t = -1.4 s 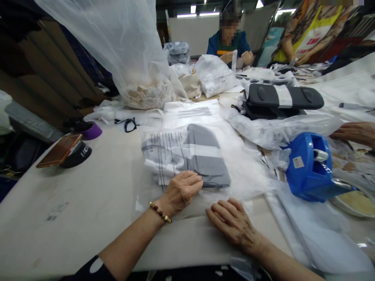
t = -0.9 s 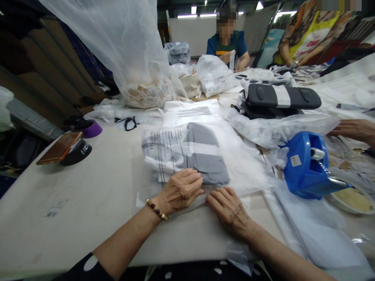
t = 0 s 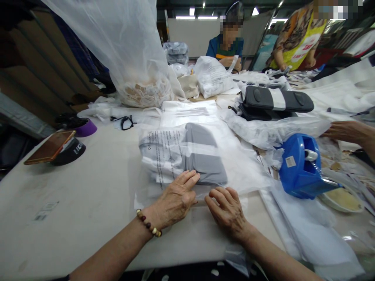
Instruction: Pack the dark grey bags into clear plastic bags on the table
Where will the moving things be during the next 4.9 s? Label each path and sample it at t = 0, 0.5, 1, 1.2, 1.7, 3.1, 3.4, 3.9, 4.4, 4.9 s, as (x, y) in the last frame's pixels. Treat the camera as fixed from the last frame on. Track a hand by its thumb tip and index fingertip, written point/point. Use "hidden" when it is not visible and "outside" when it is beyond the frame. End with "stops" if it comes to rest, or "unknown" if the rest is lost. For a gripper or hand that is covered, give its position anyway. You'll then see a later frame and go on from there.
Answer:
dark grey bag in a clear printed plastic bag: (185, 158) (184, 158) (184, 158) (184, 157) (184, 157) (184, 154) (184, 151) stops
left hand: (196, 200)/(191, 200) (192, 210)/(196, 195) (189, 199)/(196, 189) (187, 198)/(197, 187) (182, 195)/(184, 204) (188, 186)/(192, 189) (189, 183)/(193, 187) (193, 172)/(192, 181) (191, 167)/(192, 177) (190, 168)/(191, 173)
right hand: (213, 202)/(205, 200) (214, 208)/(204, 207) (212, 203)/(204, 199) (214, 203)/(208, 204) (216, 199)/(209, 199) (214, 185)/(208, 189) (213, 180)/(209, 186) (208, 172)/(210, 180) (203, 170)/(206, 176) (202, 168)/(204, 173)

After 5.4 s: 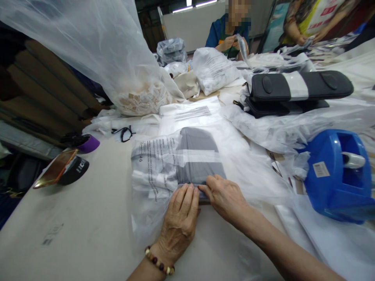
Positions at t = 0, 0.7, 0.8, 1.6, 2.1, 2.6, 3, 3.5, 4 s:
right hand: (202, 185)/(208, 190) (220, 188)/(226, 195) (218, 186)/(226, 192) (362, 177)/(360, 177) outside outside outside (213, 205)/(222, 213) (196, 185)/(200, 184)

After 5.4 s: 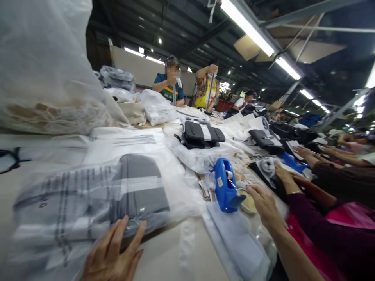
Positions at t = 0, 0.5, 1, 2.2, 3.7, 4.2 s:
right hand: (247, 186)/(244, 190) (240, 187)/(238, 192) (241, 209)/(240, 217) (125, 219)/(130, 222) (124, 260)/(126, 259) (124, 257)/(125, 258)

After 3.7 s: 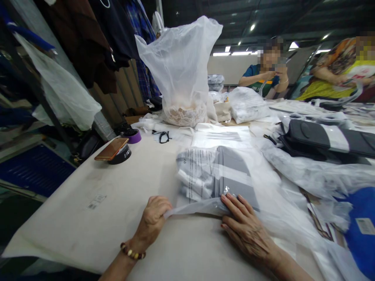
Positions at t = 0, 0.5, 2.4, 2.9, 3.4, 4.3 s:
dark grey bag in a clear printed plastic bag: (214, 179) (214, 179) hidden hidden (210, 180) (202, 177)
left hand: (171, 210)/(174, 217) (175, 196)/(175, 205) unknown
right hand: (225, 224)/(225, 224) (225, 222)/(224, 223) outside outside (256, 236)/(254, 242) (188, 183)/(193, 178)

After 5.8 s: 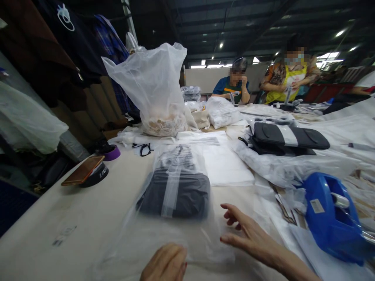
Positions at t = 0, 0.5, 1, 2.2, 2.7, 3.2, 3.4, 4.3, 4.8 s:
right hand: (223, 238)/(221, 209) (228, 247)/(218, 238) (220, 255)/(210, 257) unknown

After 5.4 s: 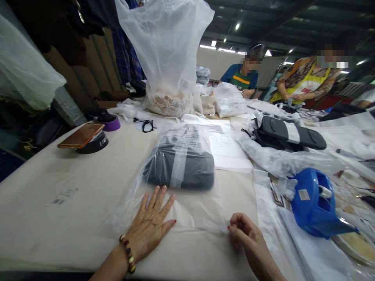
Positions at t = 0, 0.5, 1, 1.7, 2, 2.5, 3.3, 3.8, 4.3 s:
left hand: (170, 218)/(174, 197) (171, 217)/(175, 196) (171, 220)/(174, 198) (122, 213)/(118, 216) (111, 231)/(104, 237) (117, 220)/(119, 209) (123, 205)/(110, 198) (126, 204)/(134, 208) (111, 232)/(97, 250)
right hand: (228, 228)/(230, 225) (227, 227)/(222, 226) (206, 220)/(198, 212) (150, 205)/(143, 200) (150, 206)/(143, 199) (150, 207)/(142, 200) (150, 208)/(143, 196) (150, 211)/(139, 203) (150, 210)/(140, 199)

